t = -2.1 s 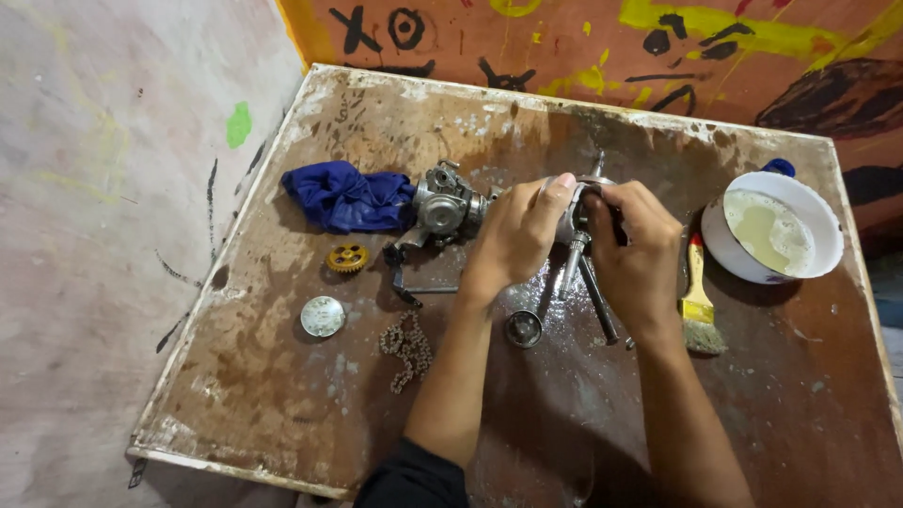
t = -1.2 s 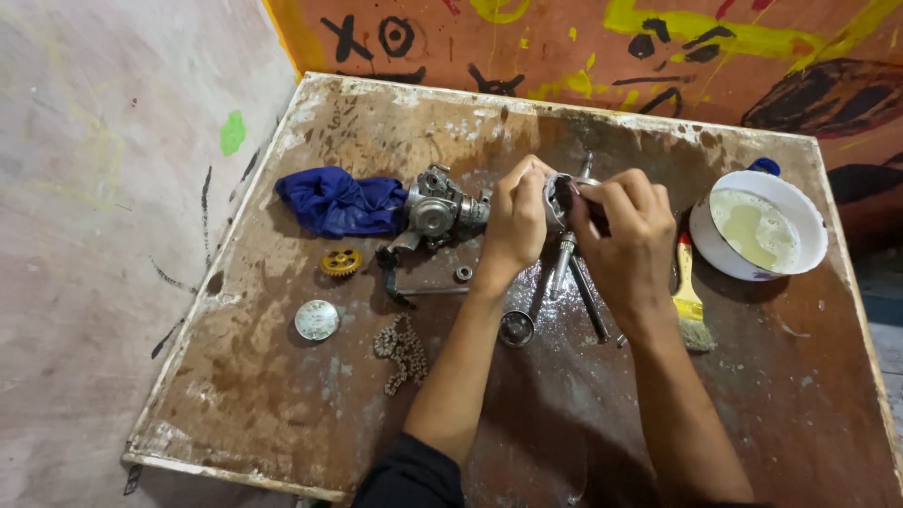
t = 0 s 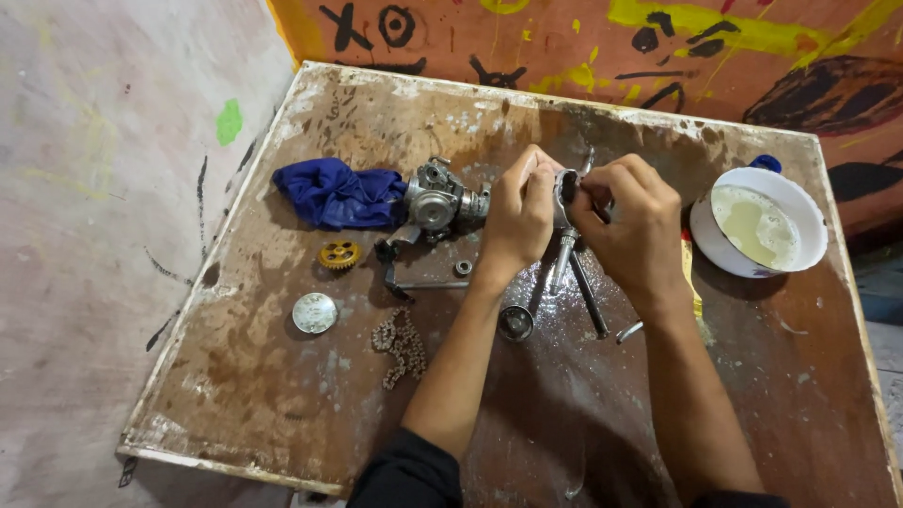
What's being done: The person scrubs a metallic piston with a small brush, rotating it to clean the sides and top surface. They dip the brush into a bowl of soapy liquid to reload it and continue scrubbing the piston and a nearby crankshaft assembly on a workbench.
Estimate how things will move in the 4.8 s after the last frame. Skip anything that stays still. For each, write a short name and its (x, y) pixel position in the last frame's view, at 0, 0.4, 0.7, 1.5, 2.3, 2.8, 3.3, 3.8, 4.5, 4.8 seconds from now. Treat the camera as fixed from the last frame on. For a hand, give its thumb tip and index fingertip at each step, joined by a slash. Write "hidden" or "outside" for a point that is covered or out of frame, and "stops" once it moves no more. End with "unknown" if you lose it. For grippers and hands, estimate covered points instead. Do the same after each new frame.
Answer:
silver metal piston: (562, 198) (565, 203) (550, 195) (530, 191) (548, 208) (539, 215) (544, 206) (580, 215) (591, 222) (595, 222)
small dark brown sandpaper piece: (587, 198) (591, 197) (604, 193) (580, 235) (573, 245) (551, 272) (566, 250) (609, 207) (618, 239) (622, 239)
left hand: (546, 161)/(556, 182) (547, 168)/(557, 183) (525, 165)/(544, 175) (484, 139)/(555, 175) (485, 170)/(555, 190) (485, 188)/(549, 192) (483, 179)/(535, 172) (561, 172)/(579, 200) (588, 189)/(573, 215) (594, 198)/(578, 214)
right hand: (585, 188)/(588, 181) (581, 190)/(585, 180) (595, 197)/(602, 194) (587, 229)/(582, 221) (564, 247)/(568, 225) (541, 267)/(539, 242) (565, 249)/(560, 226) (620, 218)/(624, 209) (609, 231)/(609, 220) (609, 229)/(610, 230)

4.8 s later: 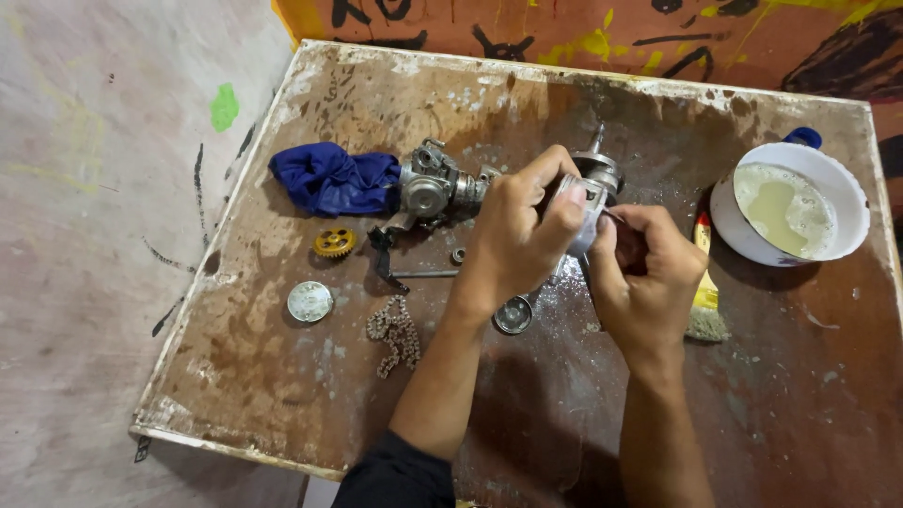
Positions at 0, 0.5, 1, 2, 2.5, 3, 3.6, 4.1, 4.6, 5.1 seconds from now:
silver metal piston: (584, 214) (580, 215) (584, 222) (587, 230) (580, 229) (585, 227) (555, 198) (558, 217) (553, 212) (549, 204)
small dark brown sandpaper piece: (621, 230) (614, 215) (612, 222) (617, 225) (611, 224) (622, 231) (632, 210) (582, 221) (582, 232) (608, 217)
left hand: (580, 189)/(568, 204) (567, 168)/(582, 194) (578, 170)/(574, 201) (580, 180)/(578, 213) (573, 178)/(574, 207) (578, 179)/(571, 209) (534, 152)/(555, 185) (545, 169)/(551, 201) (544, 174)/(541, 206) (524, 158)/(540, 201)
right hand: (606, 219)/(607, 219) (611, 208)/(607, 213) (610, 218)/(609, 235) (611, 216)/(612, 233) (609, 212)/(608, 224) (613, 213)/(615, 235) (623, 212)/(638, 196) (592, 222)/(581, 198) (583, 233)/(575, 222) (603, 220)/(608, 219)

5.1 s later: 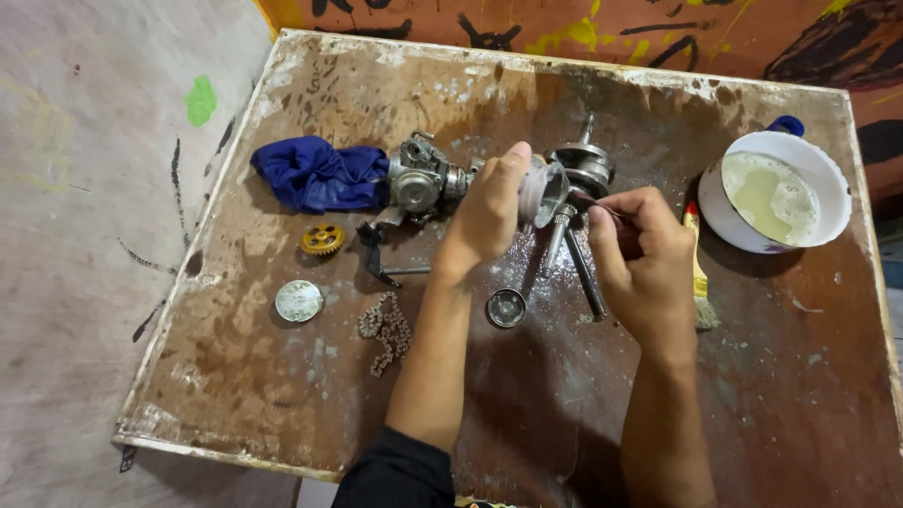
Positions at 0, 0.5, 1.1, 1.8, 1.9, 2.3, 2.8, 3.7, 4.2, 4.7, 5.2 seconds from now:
silver metal piston: (542, 195) (594, 221) (574, 182) (567, 190) (567, 191) (546, 179) (538, 182) (500, 159) (527, 150) (536, 169) (538, 171)
small dark brown sandpaper piece: (601, 207) (623, 230) (683, 188) (593, 205) (590, 210) (591, 204) (546, 220) (563, 202) (582, 189) (595, 204) (585, 207)
left hand: (516, 149)/(532, 192) (587, 192)/(568, 216) (555, 158)/(596, 178) (551, 174)/(585, 184) (560, 182)/(580, 185) (527, 167)/(566, 171) (513, 176)/(560, 176) (469, 135)/(534, 147) (491, 112)/(543, 123) (514, 134)/(564, 142) (520, 145)/(562, 141)
right hand: (596, 211)/(601, 209) (605, 221)/(624, 216) (685, 194)/(696, 210) (594, 203)/(599, 193) (582, 214)/(584, 197) (619, 219)/(605, 196) (563, 233)/(551, 204) (567, 219)/(559, 194) (583, 205)/(586, 170) (594, 208)/(596, 196) (585, 213)/(583, 187)

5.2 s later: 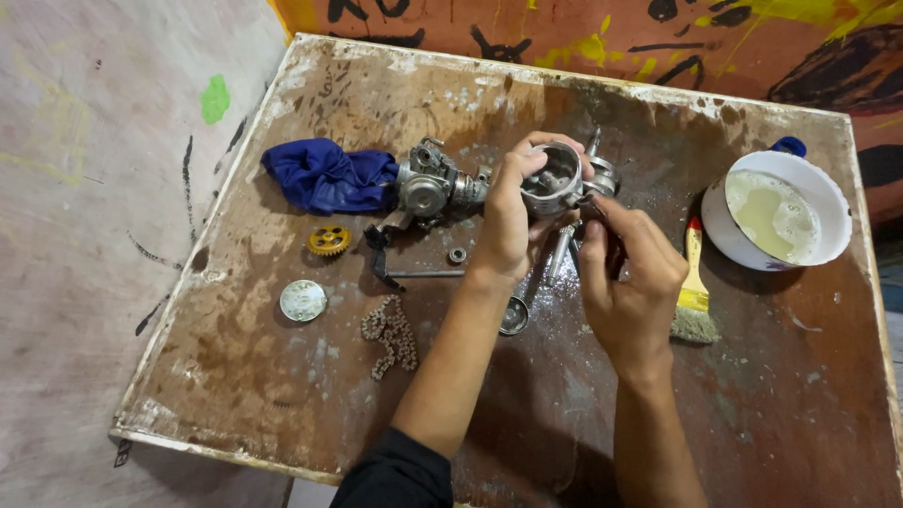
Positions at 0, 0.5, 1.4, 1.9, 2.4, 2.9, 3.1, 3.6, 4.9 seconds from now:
silver metal piston: (550, 179) (557, 200) (545, 204) (565, 162) (549, 173) (574, 208) (575, 205) (570, 199) (561, 192)
small dark brown sandpaper piece: (597, 216) (606, 238) (583, 248) (595, 214) (604, 201) (614, 233) (613, 230) (604, 225) (578, 229)
left hand: (534, 154)/(575, 151) (529, 164)/(581, 174) (525, 151)/(578, 187) (541, 155)/(573, 152) (528, 149)/(558, 139) (552, 174)/(590, 189) (549, 169)/(585, 178) (554, 150)/(580, 174) (542, 156)/(569, 170)
right hand: (596, 222)/(595, 196) (599, 218)/(596, 200) (569, 236)/(572, 225) (604, 225)/(589, 207) (621, 218)/(630, 209) (596, 233)/(606, 216) (596, 232)/(610, 217) (587, 230)/(598, 217) (574, 230)/(579, 208)

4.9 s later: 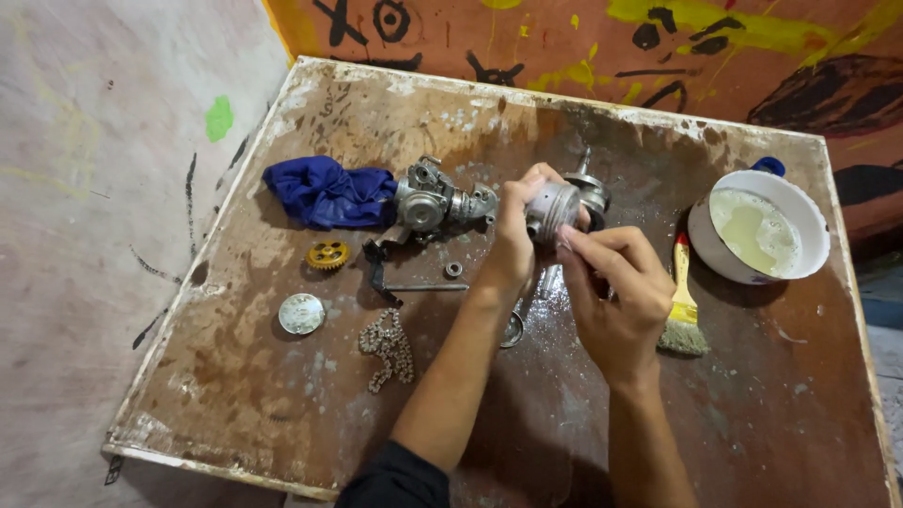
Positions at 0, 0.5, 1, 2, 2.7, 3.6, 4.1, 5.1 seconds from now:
silver metal piston: (553, 212) (569, 218) (566, 202) (586, 202) (569, 196) (546, 190) (553, 192) (559, 202)
small dark brown sandpaper piece: (569, 246) (605, 218) (617, 208) (575, 209) (574, 193) (541, 230) (586, 205) (599, 223)
left hand: (534, 178)/(559, 191) (538, 176)/(573, 198) (525, 163)/(574, 173) (556, 175)/(584, 186) (536, 163)/(569, 180) (513, 153)/(559, 175) (521, 157)/(557, 158) (521, 162)/(571, 178)
right hand: (566, 247)/(570, 226) (609, 219)/(613, 198) (617, 215)/(628, 208) (580, 225)/(580, 209) (576, 215)/(575, 199) (553, 244)/(550, 216) (591, 226)/(596, 197) (602, 226)/(609, 214)

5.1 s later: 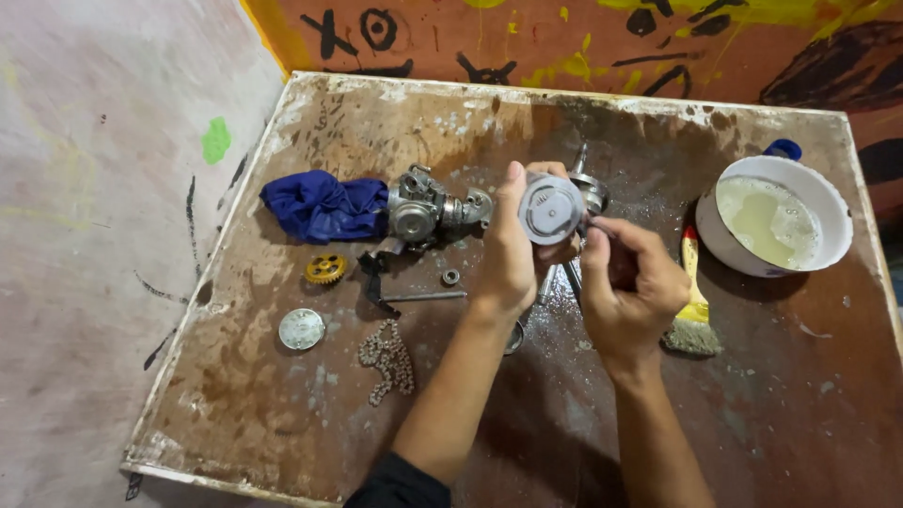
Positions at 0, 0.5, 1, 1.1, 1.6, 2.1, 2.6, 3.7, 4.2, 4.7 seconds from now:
silver metal piston: (550, 209) (554, 216) (559, 216) (559, 214) (557, 216) (557, 228) (551, 236) (536, 222) (542, 228) (546, 227)
small dark brown sandpaper piece: (594, 229) (632, 223) (585, 232) (583, 229) (605, 221) (590, 243) (583, 253) (580, 211) (570, 224) (573, 226)
left hand: (508, 169)/(562, 183) (510, 173)/(569, 188) (515, 177)/(570, 186) (515, 176)/(571, 183) (558, 193)/(588, 186) (545, 202)/(587, 210) (532, 195)/(570, 221) (516, 184)/(551, 211) (532, 200)/(560, 213) (536, 204)/(562, 211)
right hand: (597, 232)/(604, 219) (638, 236)/(623, 244) (584, 235)/(581, 255) (581, 237)/(579, 255) (600, 230)/(600, 245) (586, 247)/(584, 254) (576, 254)/(583, 259) (580, 216)/(589, 203) (576, 221)/(577, 220) (579, 223)/(582, 221)

